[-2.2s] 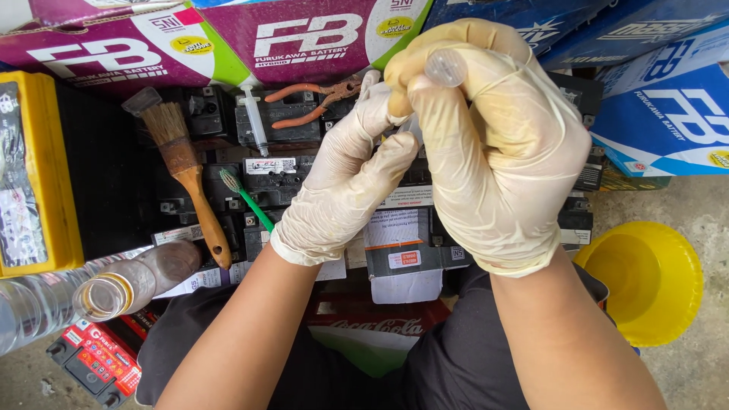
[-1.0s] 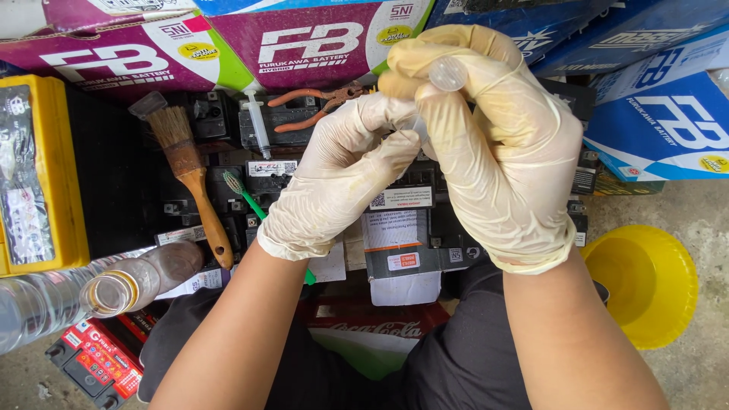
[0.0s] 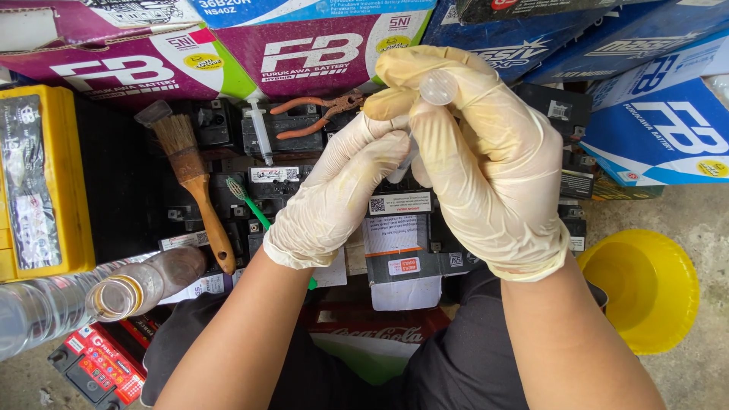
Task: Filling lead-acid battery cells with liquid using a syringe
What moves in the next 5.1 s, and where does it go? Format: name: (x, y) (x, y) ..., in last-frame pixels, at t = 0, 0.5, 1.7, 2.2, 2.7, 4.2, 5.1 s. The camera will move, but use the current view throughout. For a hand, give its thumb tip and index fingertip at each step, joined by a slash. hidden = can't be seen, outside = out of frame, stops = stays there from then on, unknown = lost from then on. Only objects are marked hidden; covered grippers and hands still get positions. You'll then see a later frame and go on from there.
large clear syringe with green needle hub: (417, 125) (414, 124) (427, 118) (429, 116) (454, 118) (229, 388) (164, 359)
left hand: (398, 141)/(433, 102) (401, 155)/(408, 105) (411, 148)/(434, 103) (409, 143)/(441, 158) (427, 159)/(472, 99) (110, 402)/(174, 344) (133, 337)/(171, 300)
right hand: (430, 111)/(406, 92) (434, 83)/(401, 76) (459, 58)/(410, 56) (445, 74)/(413, 49) (498, 161)/(472, 43) (297, 357)/(259, 365) outside/(172, 345)

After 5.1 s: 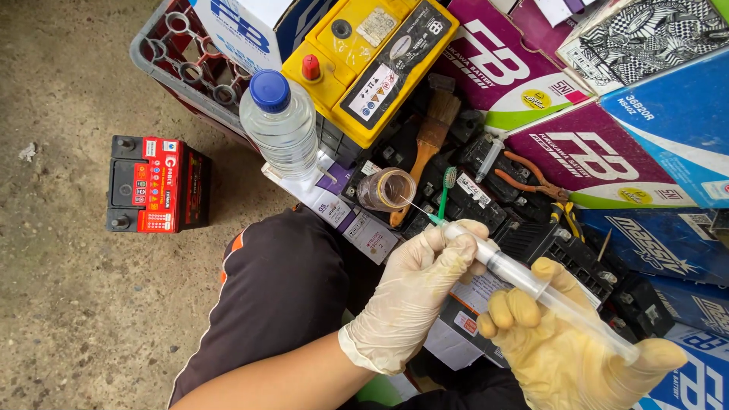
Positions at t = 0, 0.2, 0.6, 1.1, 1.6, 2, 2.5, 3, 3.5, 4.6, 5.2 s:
large clear syringe with green needle hub: (524, 279) (522, 277) (518, 274) (513, 269) (509, 268) (507, 265) (503, 263) (497, 257) (494, 253) stops
left hand: (469, 239)/(486, 234) (467, 236)/(485, 229) (465, 234)/(484, 227) (459, 229)/(479, 224) (459, 228)/(481, 224) (458, 227)/(481, 224) (460, 227)/(482, 226) (457, 224)/(480, 224) stops
right hand: (674, 345)/(540, 276) (669, 344)/(535, 271) (659, 336)/(529, 257) (647, 331)/(522, 254) (636, 324)/(523, 253) (631, 321)/(524, 254) (620, 322)/(525, 257) (608, 304)/(521, 251) (598, 297)/(517, 250) (583, 282)/(512, 251) (594, 291)/(516, 244)

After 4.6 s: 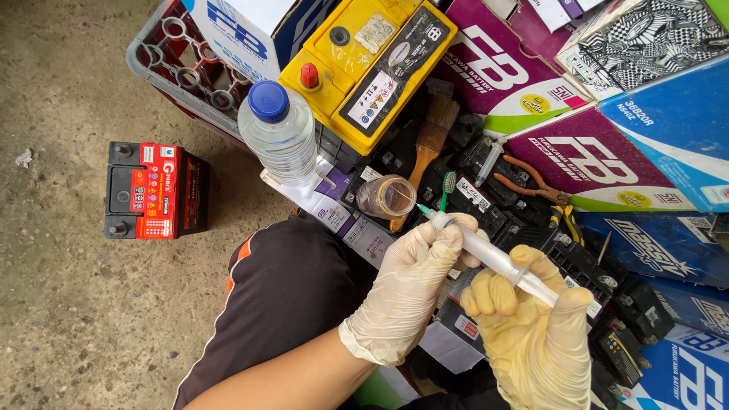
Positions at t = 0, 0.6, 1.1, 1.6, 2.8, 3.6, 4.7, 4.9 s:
large clear syringe with green needle hub: (492, 256) (496, 257) (491, 254) (488, 251) (482, 243) (574, 283) (717, 291) (714, 287)
left hand: (456, 230)/(476, 228) (458, 229)/(479, 228) (458, 231)/(477, 226) (456, 230)/(477, 225) (456, 229)/(476, 222) (542, 271)/(548, 285) (686, 235)/(678, 230) (677, 245)/(676, 236)
right hand: (585, 293)/(513, 260) (596, 303)/(516, 253) (582, 290)/(517, 262) (573, 285)/(517, 262) (554, 269)/(519, 256) (578, 298)/(593, 272) outside (721, 280)/outside

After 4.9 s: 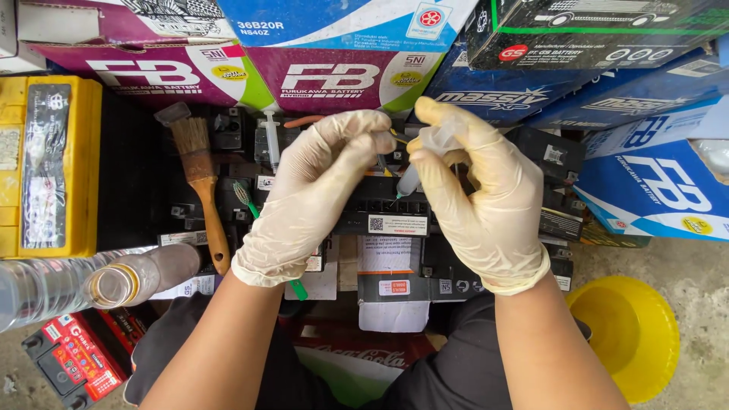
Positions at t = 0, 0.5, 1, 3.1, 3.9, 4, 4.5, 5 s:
large clear syringe with green needle hub: (424, 162) (410, 167) (413, 177) (403, 153) (403, 160) (404, 160) stops
left hand: (371, 141)/(384, 123) (402, 196)/(422, 168) (402, 200)/(416, 181) (387, 149)/(411, 117) (393, 150)/(426, 122) (393, 152)/(425, 124) (396, 151)/(435, 138) (394, 159)/(427, 131)
right hand: (421, 152)/(428, 106) (412, 169)/(396, 129) (413, 167)/(403, 154) (407, 135)/(388, 113) (409, 140)/(389, 125) (411, 141)/(390, 126) (409, 148)/(388, 127) (406, 151)/(391, 130)

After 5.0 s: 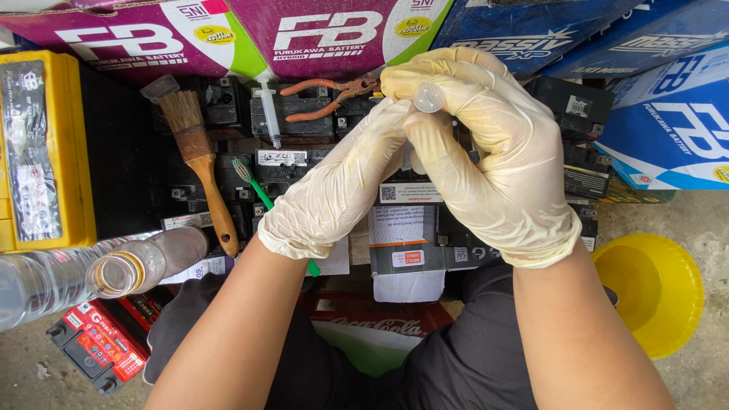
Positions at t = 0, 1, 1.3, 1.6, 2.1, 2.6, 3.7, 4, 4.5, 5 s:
large clear syringe with green needle hub: (415, 128) (418, 139) (417, 140) (418, 141) (429, 130) (434, 124) (431, 126) (435, 125) (434, 127) (431, 129)
left hand: (401, 121)/(437, 86) (414, 127)/(453, 125) (415, 131)/(452, 120) (414, 134)/(455, 104) (414, 118)/(443, 81) (413, 125)/(442, 92) (391, 117)/(419, 86) (370, 91)/(433, 95) (400, 121)/(427, 106) (407, 133)/(423, 105)
right hand: (416, 107)/(396, 84) (419, 116)/(396, 97) (420, 120)/(399, 106) (422, 121)/(399, 104) (442, 96)/(416, 84) (453, 87)/(431, 80) (452, 77)/(441, 76) (456, 79)/(442, 78) (453, 81)/(440, 83) (450, 88)/(442, 84)

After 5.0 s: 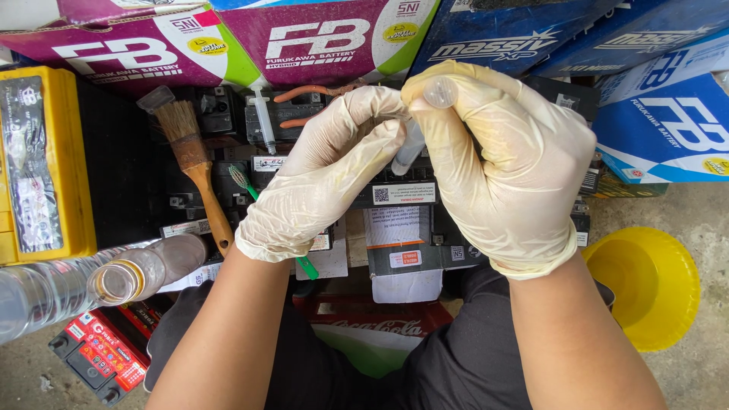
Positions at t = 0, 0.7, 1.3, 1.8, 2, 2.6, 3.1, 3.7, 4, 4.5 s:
left hand: (394, 136)/(408, 108) (396, 134)/(414, 112) (398, 132)/(415, 118) (399, 133)/(416, 123) (398, 131)/(417, 125) (279, 56)/(357, 72) (215, 83)/(300, 86) (266, 115)/(327, 124) (272, 114)/(331, 125) (274, 114)/(333, 124)
right hand: (430, 91)/(423, 88) (430, 93)/(424, 90) (430, 93)/(424, 90) (429, 93)/(422, 89) (428, 95)/(420, 90) (435, 91)/(423, 91) (448, 85)/(427, 95) (431, 95)/(419, 92) stops

